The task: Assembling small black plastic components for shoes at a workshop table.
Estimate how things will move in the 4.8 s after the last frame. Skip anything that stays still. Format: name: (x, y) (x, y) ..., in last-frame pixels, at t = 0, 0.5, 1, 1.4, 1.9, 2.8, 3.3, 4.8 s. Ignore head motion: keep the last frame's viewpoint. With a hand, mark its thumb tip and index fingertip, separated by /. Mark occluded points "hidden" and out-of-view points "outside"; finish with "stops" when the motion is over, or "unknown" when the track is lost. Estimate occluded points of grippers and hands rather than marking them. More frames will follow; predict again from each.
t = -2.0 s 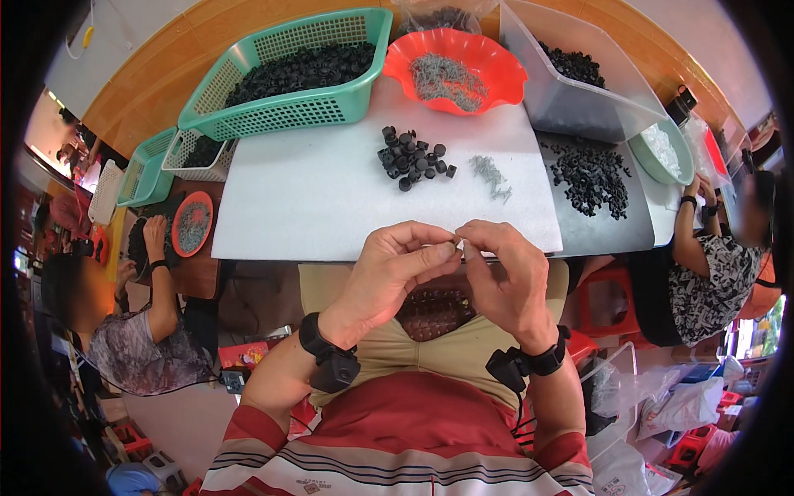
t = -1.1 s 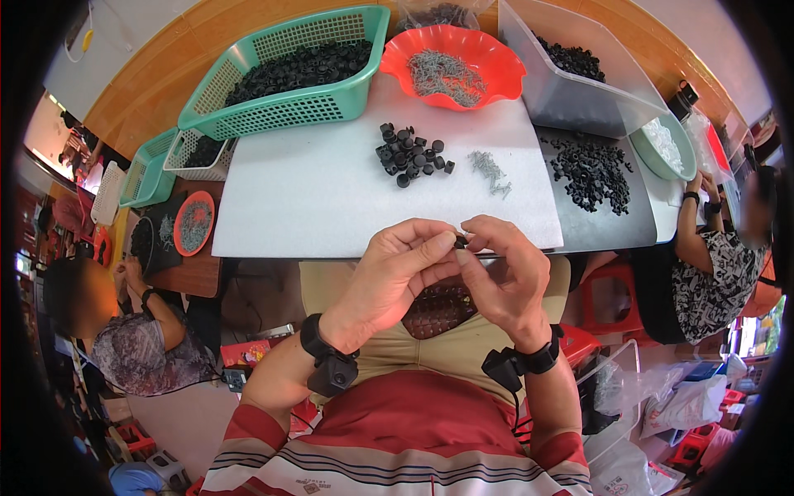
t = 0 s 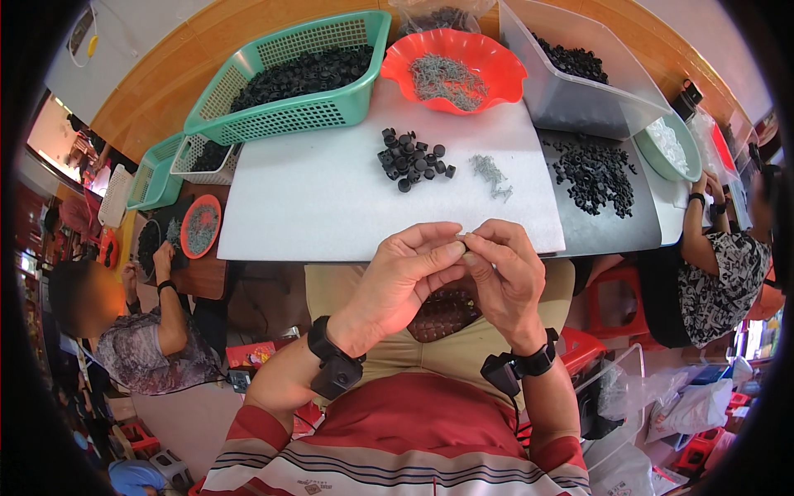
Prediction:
small black plastic insert: (466, 247) (470, 245) (487, 246) (495, 244) (485, 231) (492, 234) (476, 242) (476, 250)
thin metal pin: hidden hidden (479, 240) (486, 239) (475, 225) (484, 227) (468, 238) hidden
round black plastic cap: (404, 186) (404, 186) (405, 186) (413, 194) (460, 236) (462, 239) (455, 233) (473, 245)
left hand: (449, 244)/(457, 229) (453, 249)/(462, 232) (404, 197)/(399, 185) (412, 208)/(410, 200) (459, 250)/(458, 230) (446, 242)/(457, 225) (435, 230)/(447, 217) (456, 245)/(468, 234)
right hand: (463, 253)/(465, 236) (464, 252)/(476, 233) (481, 250)/(493, 235) (486, 250)/(499, 235) (473, 239)/(488, 222) (481, 239)/(497, 223) (470, 250)/(483, 230) (471, 255)/(482, 235)

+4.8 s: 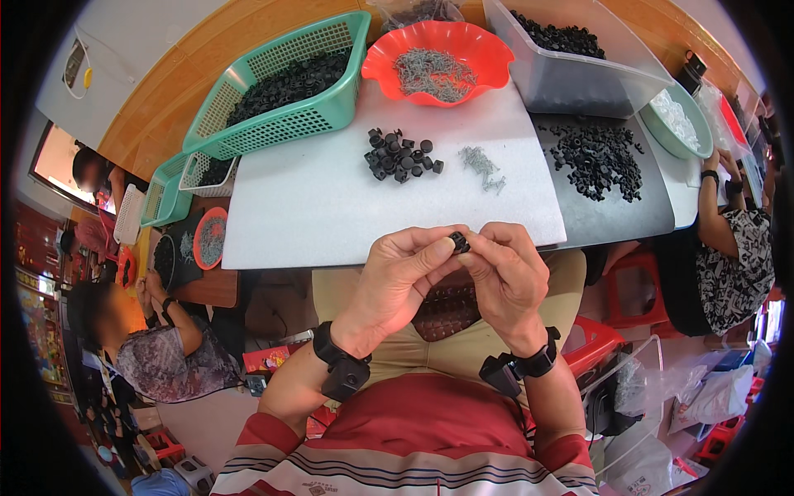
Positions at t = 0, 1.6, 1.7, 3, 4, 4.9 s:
round black plastic cap: (458, 243) (468, 258) (466, 257) hidden hidden hidden
left hand: (444, 244)/(456, 231) (463, 263)/(470, 251) (459, 262)/(466, 250) (290, 95)/(275, 80) (406, 193)/(401, 173) (405, 200)/(401, 184)
right hand: (461, 253)/(469, 232) (467, 266)/(478, 253) (466, 266)/(475, 252) (495, 230)/(500, 220) (494, 225)/(500, 218) (490, 226)/(494, 217)

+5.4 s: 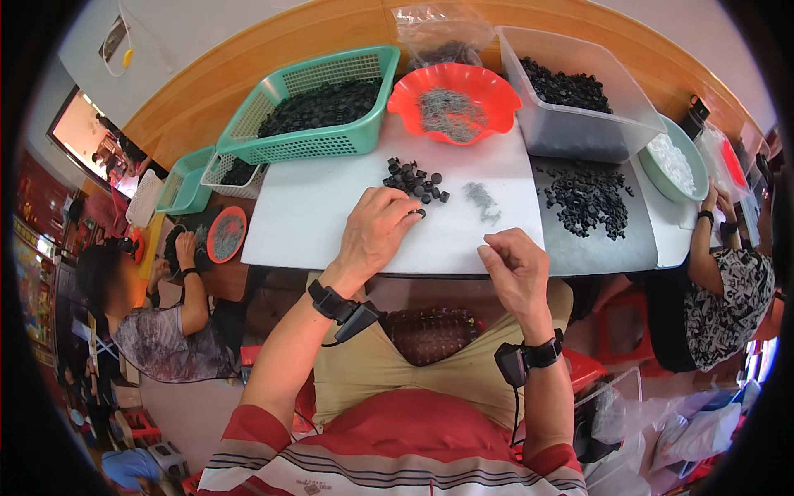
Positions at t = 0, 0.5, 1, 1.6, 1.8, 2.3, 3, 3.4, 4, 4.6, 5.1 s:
round black plastic cap: (419, 213) (404, 215) (394, 224) stops
small black plastic insert: hidden hidden hidden hidden hidden hidden (426, 246) (433, 265) (439, 267) (444, 281) (444, 273)
left hand: (414, 220)/(415, 206) (415, 217)/(414, 206) (419, 223)/(419, 214) (415, 220)/(414, 214) (416, 220)/(416, 212) (425, 218)/(432, 205) (417, 247)/(429, 238) (421, 265)/(437, 255) (425, 270)/(442, 261) (427, 273)/(446, 271) (431, 268)/(447, 260)
right hand: (484, 250)/(488, 243) (493, 245)/(495, 241) (507, 222)/(515, 214) (504, 229)/(509, 226) (503, 231)/(508, 228) (501, 238)/(508, 234) (447, 260)/(451, 248) (444, 265)/(450, 254) (443, 275)/(445, 261) (434, 290)/(441, 266) (440, 281)/(448, 266)

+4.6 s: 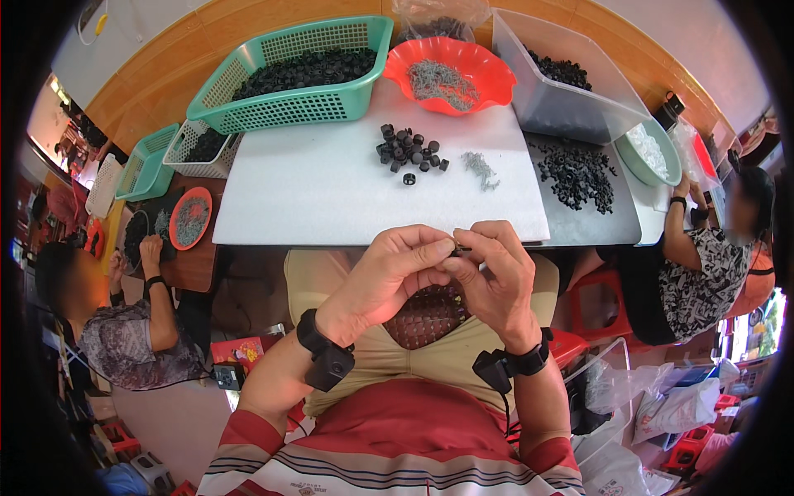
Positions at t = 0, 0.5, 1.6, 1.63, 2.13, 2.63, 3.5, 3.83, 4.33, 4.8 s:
round black plastic cap: (409, 179) (409, 179) (414, 185) (415, 187) (422, 196) (431, 206) (438, 214) (442, 219) (447, 226) (451, 228)
small black plastic insert: (457, 249) (457, 241) (484, 234) (483, 235) (483, 234) (466, 231) (448, 220) (445, 224) (448, 231) hidden
thin metal pin: hidden hidden (475, 228) (475, 228) (474, 228) (458, 225) hidden hidden hidden hidden
left hand: (440, 241)/(457, 240) (442, 236)/(457, 228) (410, 192)/(409, 183) (411, 192)/(410, 184) (422, 207)/(429, 193) (415, 205)/(426, 195) (414, 210)/(428, 201) (419, 215)/(432, 207) (426, 223)/(437, 215) (431, 226)/(439, 222)
right hand: (445, 260)/(456, 233) (451, 251)/(463, 232) (477, 242)/(487, 224) (477, 242)/(487, 224) (475, 241)/(486, 224) (459, 240)/(470, 220) (447, 228)/(453, 210) (444, 231)/(450, 213) (444, 241)/(454, 224) (448, 240)/(459, 224)

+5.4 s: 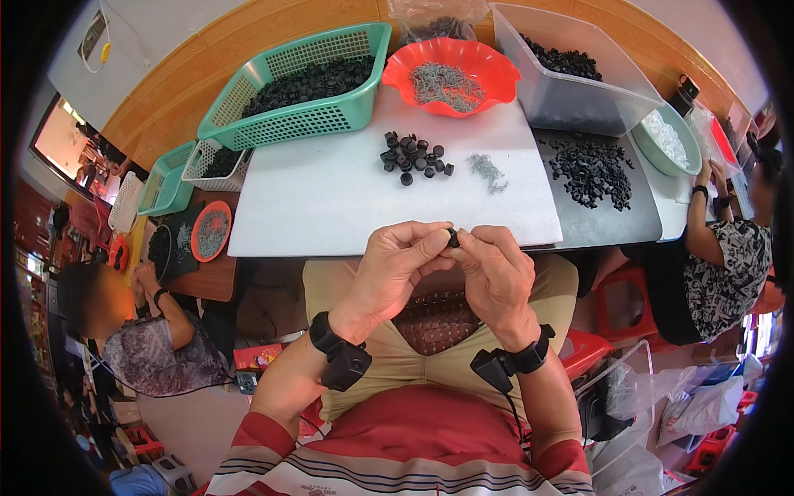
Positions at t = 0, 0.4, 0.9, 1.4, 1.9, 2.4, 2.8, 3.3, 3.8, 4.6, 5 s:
round black plastic cap: (453, 238) (453, 244) (458, 248) (451, 258) (447, 253) (428, 232) (414, 217) (399, 201) stops
left hand: (438, 235)/(450, 230) (441, 243)/(451, 235) (450, 252)/(459, 245) (446, 254)/(441, 234) (436, 248)/(433, 234) (399, 208)/(398, 199) (400, 206)/(399, 197) (402, 211)/(398, 199) (401, 209)/(398, 195) (400, 202)/(395, 192) unknown
right hand: (455, 248)/(462, 235) (457, 252)/(463, 239) (457, 257)/(466, 246) (446, 269)/(440, 246) (438, 265)/(441, 238) (455, 232)/(457, 217) (458, 230)/(459, 217) (458, 225)/(460, 216) stops

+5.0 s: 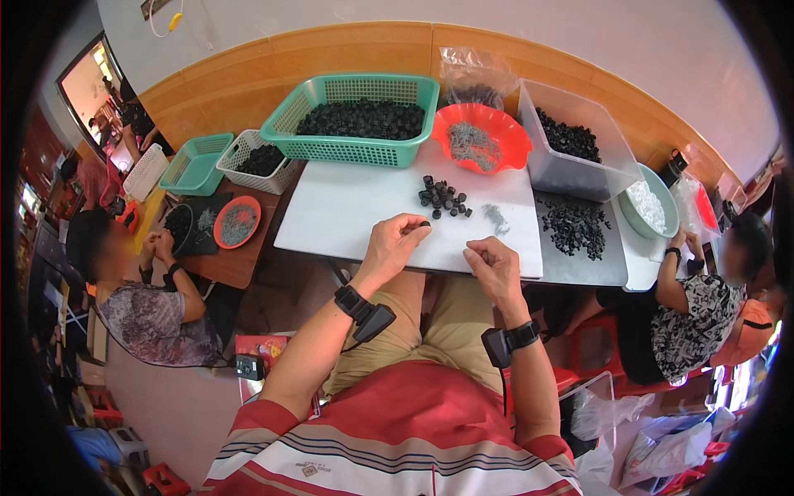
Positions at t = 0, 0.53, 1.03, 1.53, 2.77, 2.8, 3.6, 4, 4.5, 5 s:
round black plastic cap: (425, 225) (425, 226) (426, 225) (420, 216) (436, 215) (436, 215) (435, 218) (439, 221) stops
right hand: (468, 252)/(470, 249) (470, 254)/(470, 251) (468, 255)/(470, 252) (468, 256)/(469, 252) (468, 263)/(469, 255) (468, 263)/(469, 255) (468, 248)/(468, 239) (472, 219)/(475, 206) (470, 223)/(472, 209) (463, 213)/(467, 204)

